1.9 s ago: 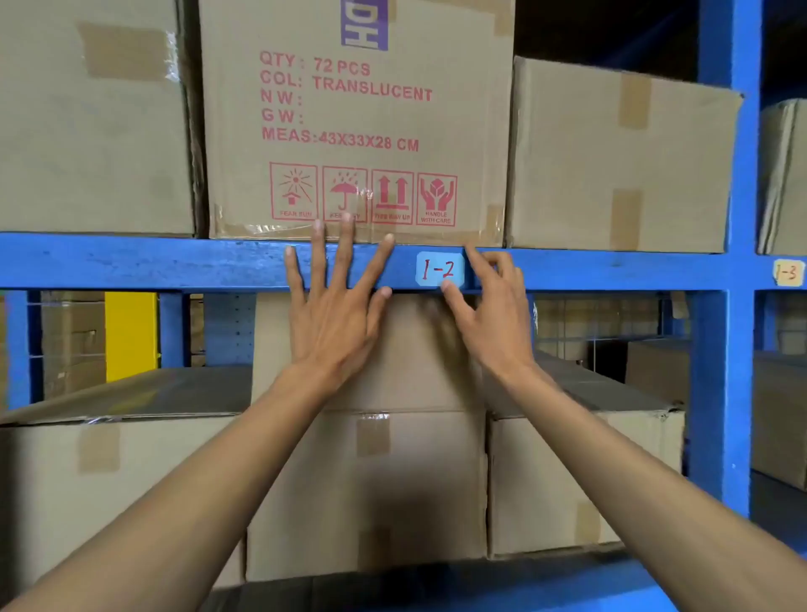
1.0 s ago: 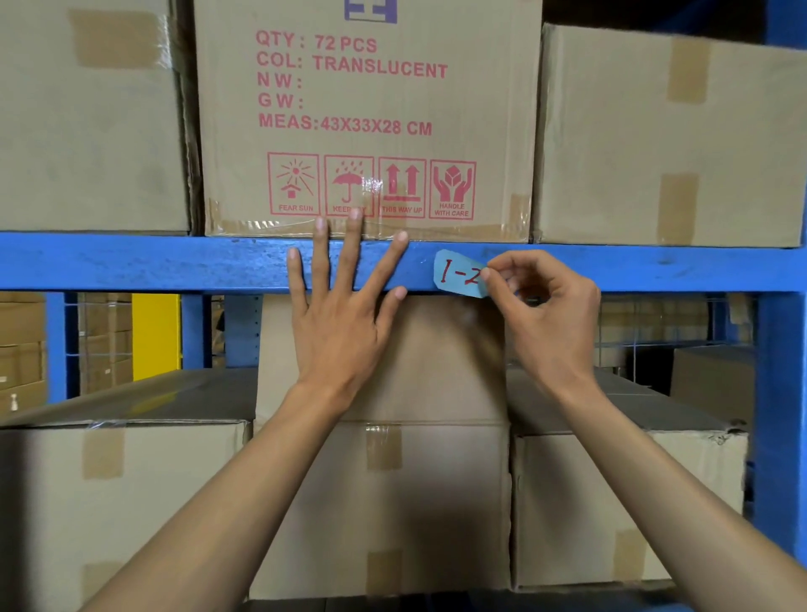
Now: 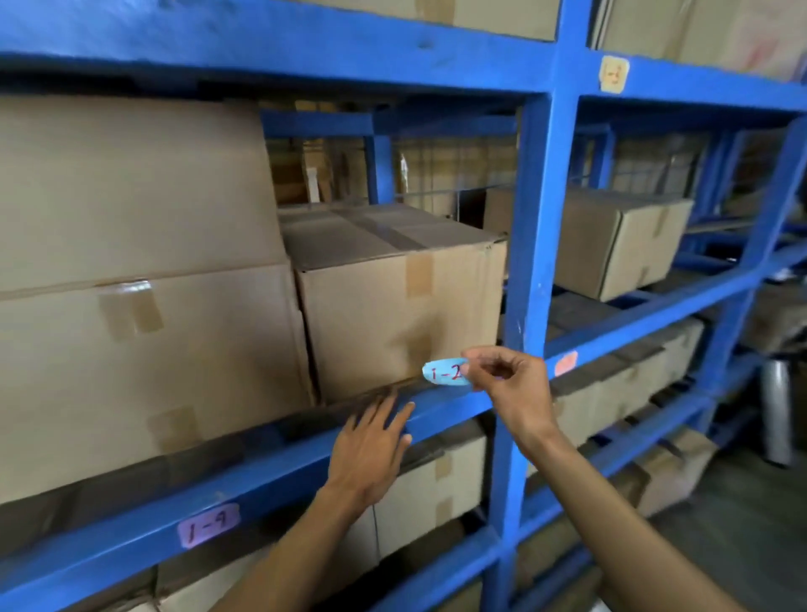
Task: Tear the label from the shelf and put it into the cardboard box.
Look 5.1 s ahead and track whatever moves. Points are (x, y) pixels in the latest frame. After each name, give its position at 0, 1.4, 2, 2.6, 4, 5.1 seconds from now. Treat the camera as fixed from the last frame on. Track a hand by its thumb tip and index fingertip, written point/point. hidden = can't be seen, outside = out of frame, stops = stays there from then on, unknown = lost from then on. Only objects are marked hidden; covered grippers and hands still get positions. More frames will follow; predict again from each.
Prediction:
light blue label 1-2: (446, 371) (630, 584) outside outside hidden outside
left hand: (408, 431)/(410, 395) (567, 533)/(572, 502) (567, 540)/(572, 513) (575, 540)/(565, 516) (576, 539)/(563, 516) (605, 524)/(597, 482)
right hand: (464, 368)/(464, 356) (658, 572)/(660, 558) outside/(652, 599) (645, 611)/(643, 602) outside/(644, 602) (626, 500)/(633, 494)

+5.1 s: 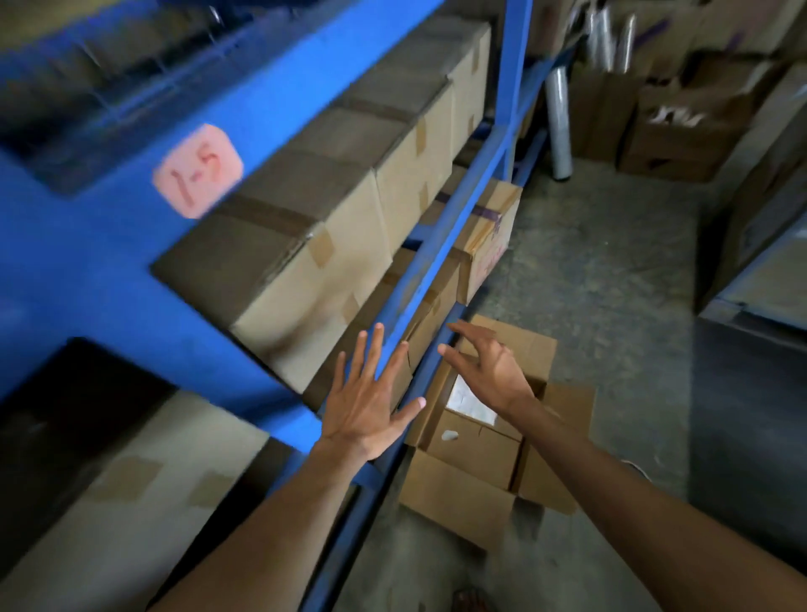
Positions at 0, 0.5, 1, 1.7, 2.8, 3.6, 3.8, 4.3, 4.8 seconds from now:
purple label 1-4: hidden hidden hidden hidden outside (430, 381) (462, 400) (485, 423) (481, 426)
left hand: (422, 393)/(401, 335) outside/(159, 542) unknown
right hand: (441, 345)/(449, 324) (186, 582)/(232, 448) unknown

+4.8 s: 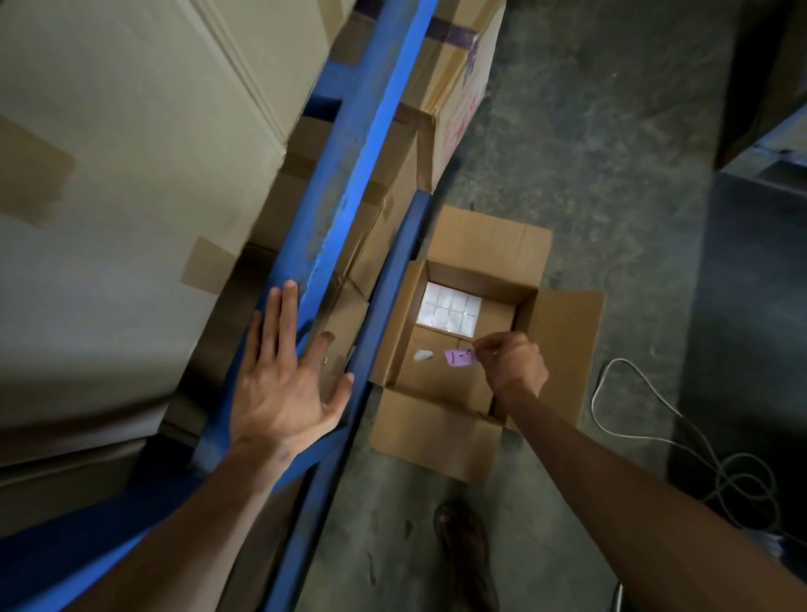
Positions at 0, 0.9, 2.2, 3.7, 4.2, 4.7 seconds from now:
right hand: (482, 345)/(477, 344) (483, 341)/(488, 336) (479, 339)/(471, 329) unknown

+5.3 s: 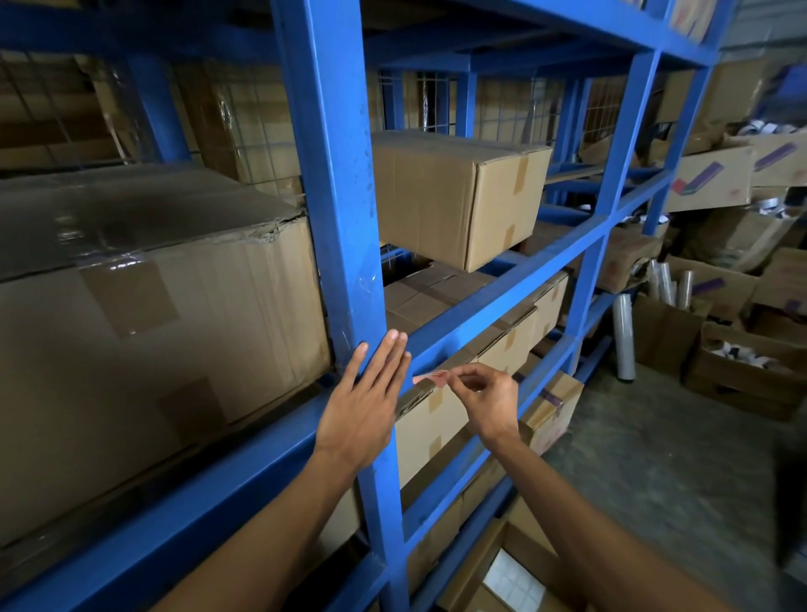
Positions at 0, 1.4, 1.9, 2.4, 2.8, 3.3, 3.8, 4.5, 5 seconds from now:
salmon pink label 1-5: (432, 377) (533, 603) (532, 608) (484, 589) stops
left hand: (390, 396)/(399, 340) (470, 515)/(477, 480) (465, 524)/(475, 492) (467, 522)/(473, 492) (469, 529)/(476, 493) (491, 467)/(490, 430) (507, 364)/(510, 329) (440, 109)/(446, 28) (356, 56)/outside
right hand: (448, 375)/(448, 375) (554, 573)/(547, 575) (535, 565)/(539, 571) (532, 563)/(532, 569) (513, 540)/(515, 541) (518, 461)/(532, 442) (529, 350)/(544, 322) (493, 111)/(507, 70) outside

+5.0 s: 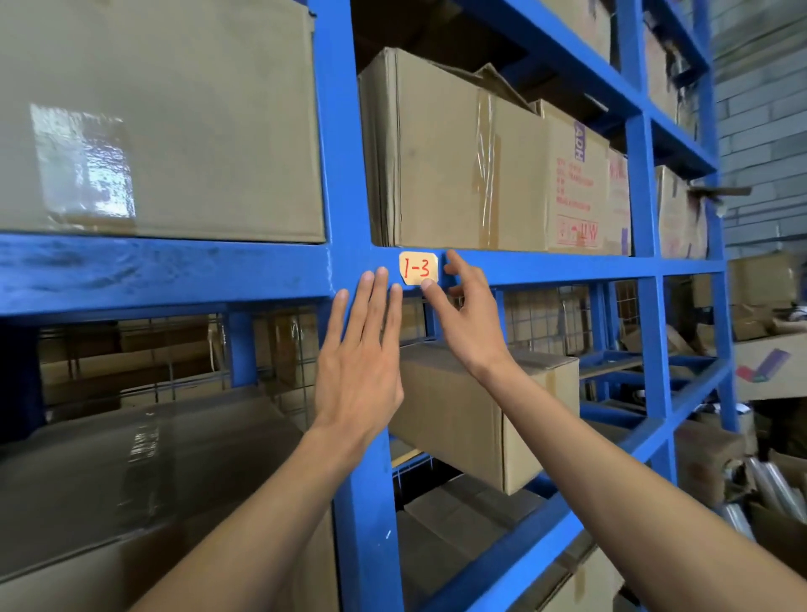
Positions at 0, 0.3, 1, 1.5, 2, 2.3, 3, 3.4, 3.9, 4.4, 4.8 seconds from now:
pale orange label 1-3: (419, 268) (419, 268) (426, 270) (492, 337) (553, 512) outside outside outside outside outside outside
left hand: (381, 346)/(385, 274) (389, 342)/(391, 270) (384, 343)/(387, 271) (385, 382)/(396, 313) (489, 583)/(493, 515) outside/(494, 558) outside outside outside outside outside
right hand: (420, 279)/(443, 250) (430, 277)/(450, 250) (454, 268)/(452, 268) (513, 338)/(511, 338) (582, 524)/(576, 520) outside outside outside outside outside outside

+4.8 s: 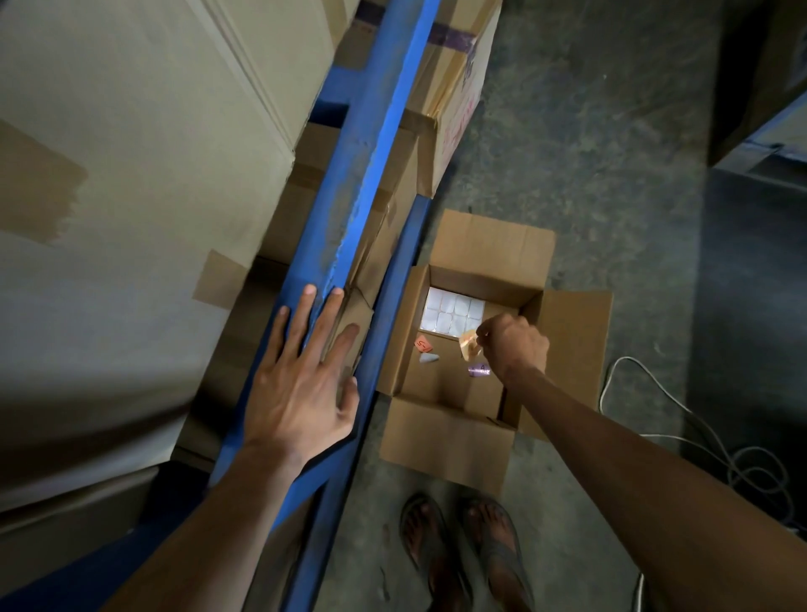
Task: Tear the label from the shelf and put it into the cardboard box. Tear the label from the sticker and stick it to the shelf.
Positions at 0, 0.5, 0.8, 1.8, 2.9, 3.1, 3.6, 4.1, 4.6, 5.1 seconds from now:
pale orange label 1-3: (470, 344) (440, 391) (440, 391) hidden hidden hidden hidden hidden hidden hidden
left hand: (344, 377)/(345, 328) (345, 379)/(346, 329) (365, 383)/(354, 320) outside unknown
right hand: (484, 337)/(482, 332) (484, 335)/(480, 336) (453, 346)/(459, 327) unknown

